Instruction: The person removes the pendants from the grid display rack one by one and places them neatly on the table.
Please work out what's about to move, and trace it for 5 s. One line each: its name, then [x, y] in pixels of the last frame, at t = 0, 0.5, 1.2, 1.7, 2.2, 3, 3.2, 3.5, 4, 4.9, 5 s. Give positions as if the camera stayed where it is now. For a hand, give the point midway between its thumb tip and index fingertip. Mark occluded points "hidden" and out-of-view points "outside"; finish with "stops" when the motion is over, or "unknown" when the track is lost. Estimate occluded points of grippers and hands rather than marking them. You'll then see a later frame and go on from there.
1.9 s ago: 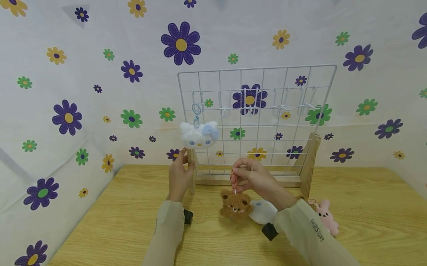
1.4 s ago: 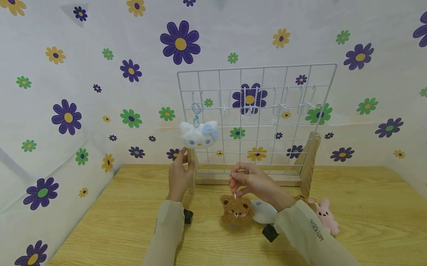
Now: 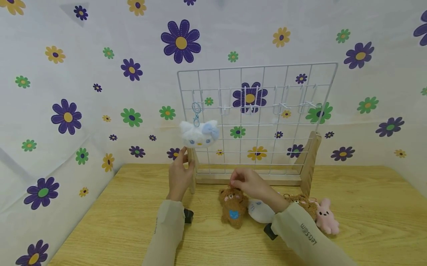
right hand: [231, 182] [233, 184] [238, 153] [237, 144] [232, 137] [226, 129] [224, 126] [221, 123] [212, 119] [201, 113] [200, 113]

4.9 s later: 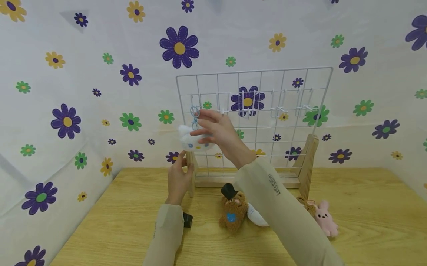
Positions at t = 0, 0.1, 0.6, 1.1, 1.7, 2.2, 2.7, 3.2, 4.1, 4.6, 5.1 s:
white and blue Hello Kitty plush pendant: [194, 138] [194, 138] [196, 144] [194, 146] [200, 151] [204, 162] [210, 162] [209, 167] [212, 174] [212, 180] [210, 186]
right hand: [200, 116] [200, 116] [197, 116] [196, 116] [199, 122] [204, 132] [209, 137] [212, 140] [213, 147] [213, 153] [211, 160]

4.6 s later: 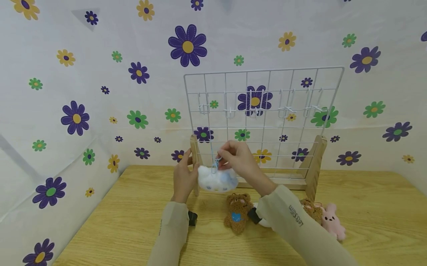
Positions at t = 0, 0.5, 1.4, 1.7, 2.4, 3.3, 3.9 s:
white and blue Hello Kitty plush pendant: [218, 179] [216, 185] [214, 195] [213, 198] [213, 204] [211, 208] [212, 202]
right hand: [220, 153] [217, 159] [215, 169] [214, 171] [213, 178] [213, 181] [215, 180]

